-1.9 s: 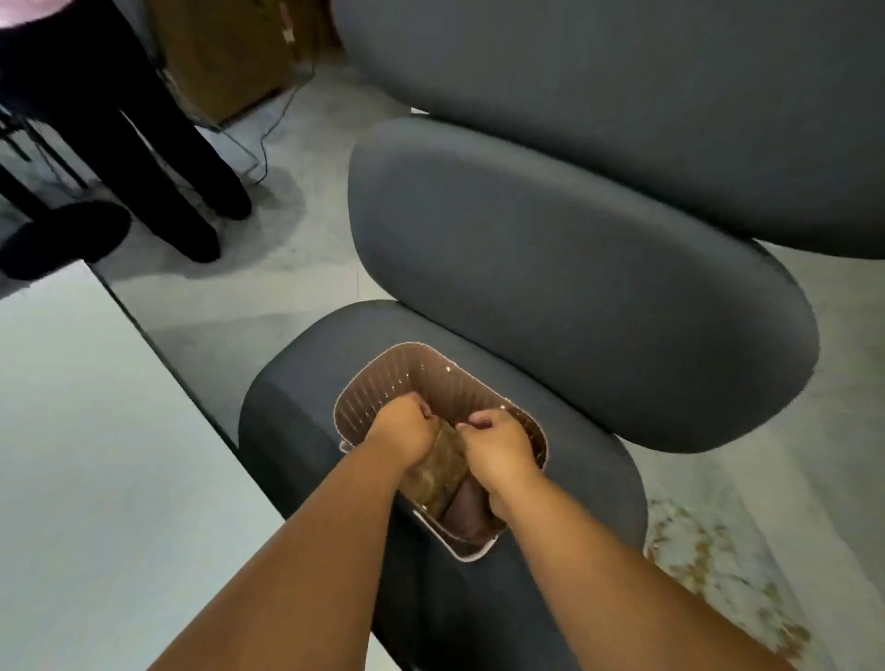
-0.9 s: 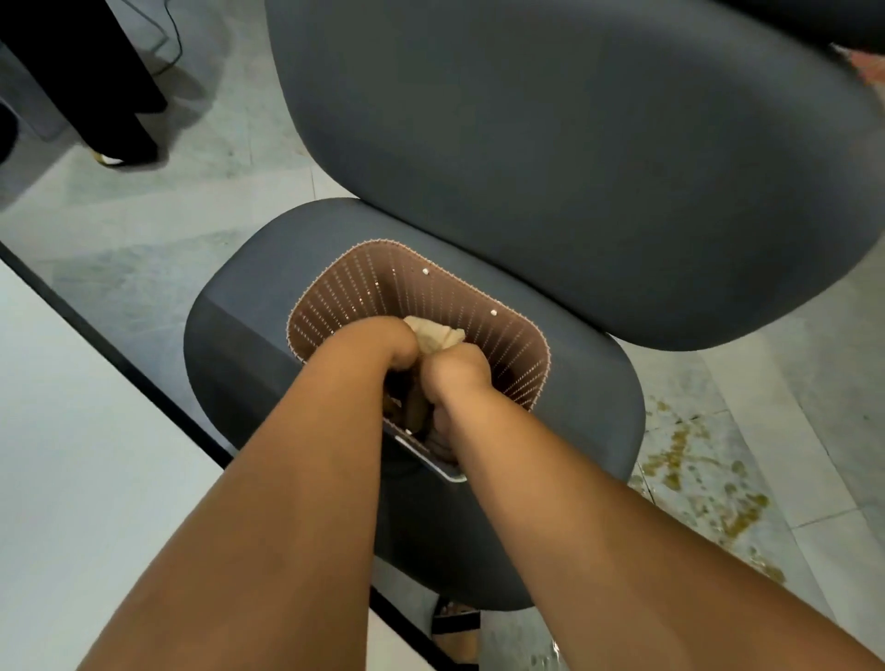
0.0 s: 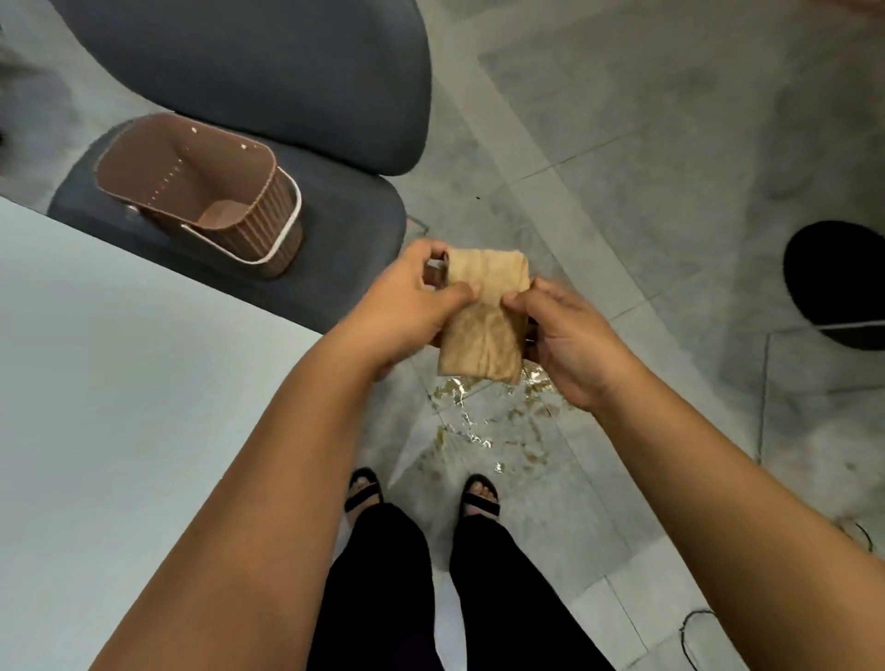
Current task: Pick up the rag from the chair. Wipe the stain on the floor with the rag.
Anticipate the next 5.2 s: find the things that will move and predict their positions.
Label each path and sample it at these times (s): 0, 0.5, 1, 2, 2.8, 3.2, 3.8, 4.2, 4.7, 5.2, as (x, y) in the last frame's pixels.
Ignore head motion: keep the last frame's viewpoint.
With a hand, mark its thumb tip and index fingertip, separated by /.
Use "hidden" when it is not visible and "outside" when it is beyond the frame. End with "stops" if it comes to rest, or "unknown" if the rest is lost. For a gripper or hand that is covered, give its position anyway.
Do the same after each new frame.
tan folded rag: (484, 314) (542, 484) (526, 506) (436, 460) (430, 458) (429, 443) (429, 446) (430, 463) (428, 474) (427, 472)
left hand: (471, 283)/(461, 260) (542, 464)/(528, 444) (523, 506)/(514, 500) (430, 445)/(426, 458) (405, 474)/(403, 436) (420, 479)/(410, 434) (419, 480)/(409, 434) (418, 481)/(409, 434) (414, 487)/(403, 438) (410, 489)/(401, 441)
right hand: (502, 300)/(492, 295) (535, 489)/(572, 446) (514, 526)/(543, 480) (440, 473)/(437, 448) (436, 471)/(429, 454) (434, 450)/(430, 434) (429, 461)/(424, 446) (430, 474)/(426, 463) (429, 486)/(421, 473) (422, 484)/(422, 473)

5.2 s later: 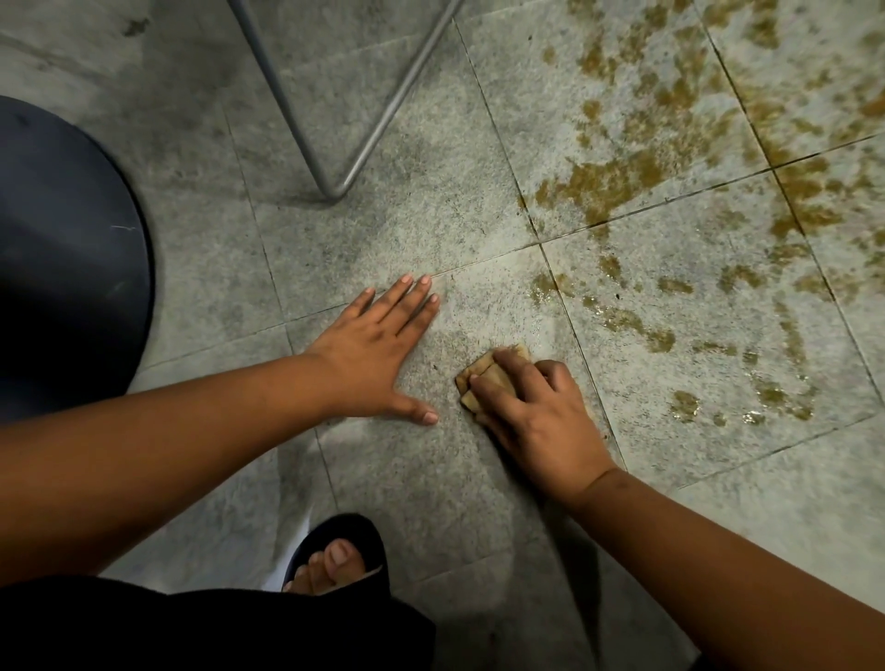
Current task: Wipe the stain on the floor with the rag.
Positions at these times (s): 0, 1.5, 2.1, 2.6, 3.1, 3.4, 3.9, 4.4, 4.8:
tan folded rag: (494, 380) (503, 317) (536, 272) (548, 277) (566, 338) (595, 279) (626, 283) (628, 326) (657, 299)
left hand: (442, 416)/(434, 289) (453, 410)/(448, 285) (494, 381)/(495, 255) (495, 375)/(492, 254) (500, 367)/(498, 243) (545, 365)/(534, 249) (541, 376)/(538, 255) (546, 377)/(544, 257) (583, 387)/(584, 275)
right hand: (477, 409)/(476, 380) (493, 336)/(491, 309) (524, 292)/(525, 264) (537, 294)/(539, 262) (555, 355)/(552, 322) (581, 298)/(582, 277) (611, 300)/(615, 274) (612, 337)/(616, 311) (644, 312)/(647, 293)

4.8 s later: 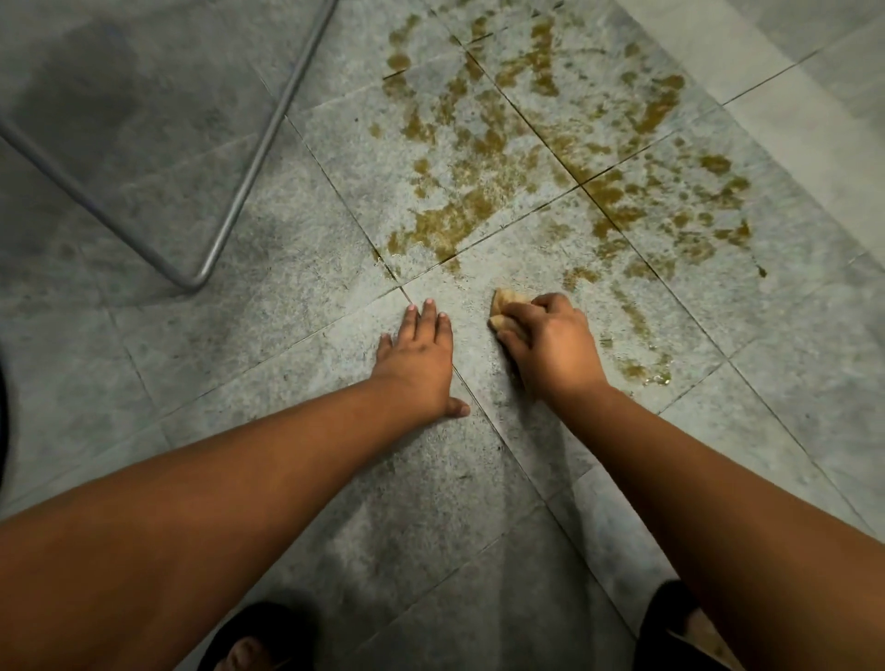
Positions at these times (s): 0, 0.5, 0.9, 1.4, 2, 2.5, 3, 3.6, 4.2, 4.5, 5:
tan folded rag: (510, 311) (519, 301) (529, 355) (614, 343) (575, 399) (584, 386) (623, 354) (617, 341) (603, 344) (598, 339) (630, 313)
left hand: (468, 407)/(442, 305) (468, 408)/(442, 304) (469, 408)/(442, 305) (563, 421)/(519, 314) (563, 430)/(531, 321) (566, 430)/(535, 319) (576, 415)/(542, 304) (577, 404)/(535, 316) (577, 405)/(533, 315) (579, 403)/(536, 312) (587, 405)/(541, 304)
right hand: (501, 325)/(503, 308) (507, 300)/(515, 283) (519, 376)/(517, 354) (627, 368)/(601, 338) (587, 420)/(559, 398) (588, 404)/(564, 383) (634, 371)/(612, 351) (624, 361)/(600, 329) (608, 365)/(582, 333) (606, 367)/(586, 330) (630, 337)/(616, 308)

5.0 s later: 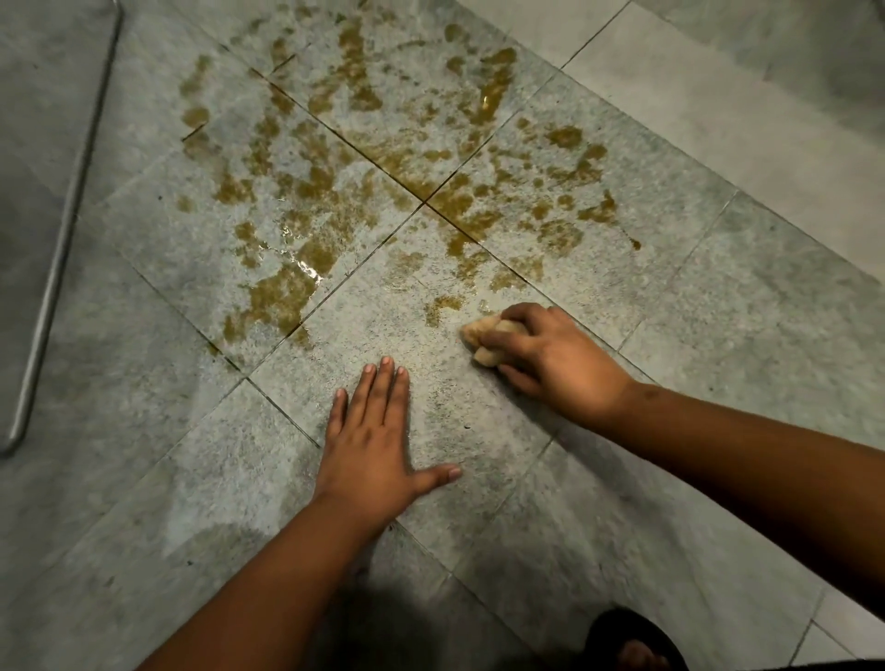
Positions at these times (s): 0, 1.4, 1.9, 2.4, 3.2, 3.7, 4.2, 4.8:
tan folded rag: (494, 339) (470, 352) (549, 333) (544, 339) (478, 280) (482, 333) (489, 277) (497, 256)
left hand: (464, 460)/(396, 357) (498, 396)/(461, 348) (557, 378)/(543, 315) (548, 377)/(532, 320) (479, 323)/(462, 257) (493, 379)/(489, 313) (482, 319)/(486, 253) (501, 280)/(486, 232)
right hand: (498, 368)/(480, 336) (563, 364)/(557, 325) (596, 344)/(585, 307) (585, 361)/(585, 314) (536, 344)/(544, 289) (538, 345)/(544, 294) stops

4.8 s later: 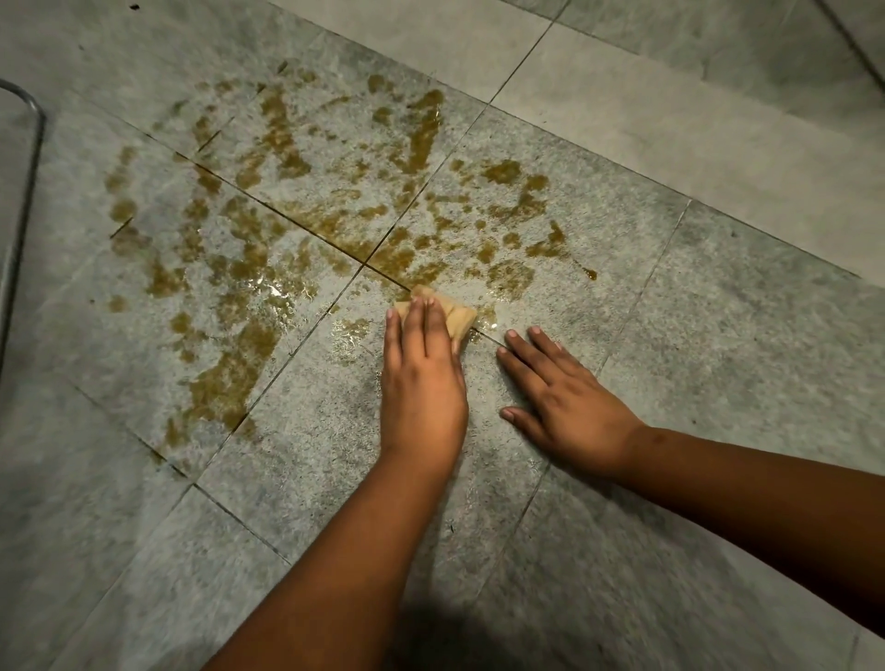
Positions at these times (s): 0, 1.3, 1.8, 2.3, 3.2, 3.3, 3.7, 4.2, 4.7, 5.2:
tan folded rag: (438, 318) (494, 341) (400, 366) (387, 358) (510, 342) (506, 296) (510, 292) (487, 273) (506, 243) (542, 259)
left hand: (446, 343)/(423, 294) (407, 397)/(347, 365) (422, 400)/(338, 371) (421, 403)/(338, 374) (452, 378)/(389, 330) (480, 363)/(428, 314) (495, 364)/(445, 315) stops
right hand: (504, 406)/(502, 344) (477, 373)/(518, 295) (427, 381)/(393, 343) (414, 372)/(375, 355) (523, 357)/(502, 335) (522, 317)/(503, 285) (530, 313)/(509, 289) (502, 293)/(483, 254) (515, 261)/(504, 225) (552, 276)/(536, 244)

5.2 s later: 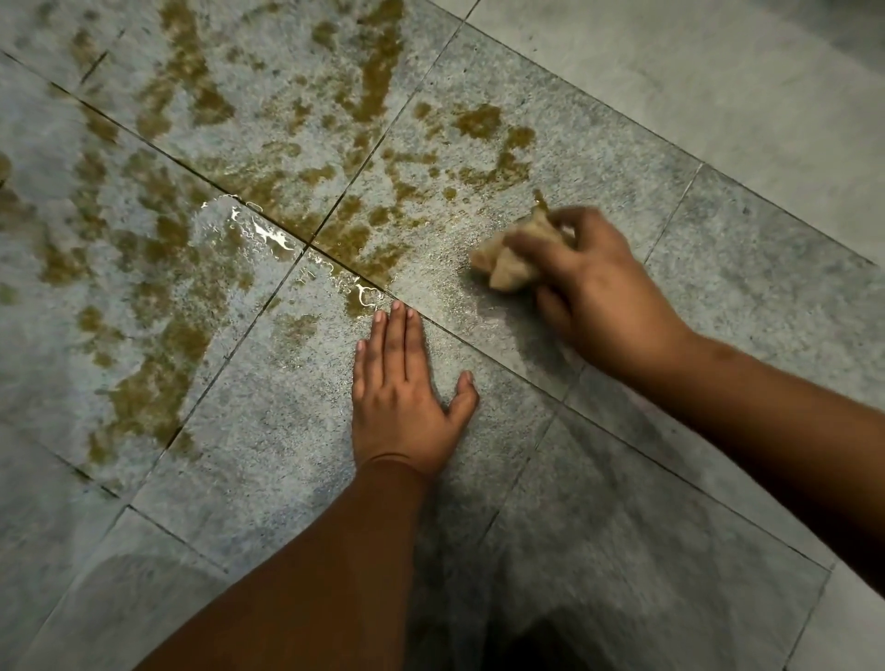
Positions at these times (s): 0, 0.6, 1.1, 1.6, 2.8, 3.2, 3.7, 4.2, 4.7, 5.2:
tan folded rag: (519, 253) (547, 273) (565, 314) (544, 311) (514, 382) (328, 421) (104, 411) (110, 508) (75, 492) (54, 456)
left hand: (462, 368)/(404, 308) (462, 367)/(404, 307) (462, 365)/(403, 306) (462, 367)/(403, 306) (451, 382)/(407, 314) (102, 371)/(34, 295) (107, 567)/outside (139, 557)/outside (151, 550)/outside (147, 556)/outside
right hand: (529, 277)/(513, 231) (549, 295)/(537, 252) (571, 343)/(560, 299) (547, 346)/(538, 301) (516, 388)/(497, 338) (317, 433)/(281, 363) (134, 432)/(92, 382) (143, 516)/(87, 490) (124, 492)/(62, 469) (103, 456)/(36, 427)

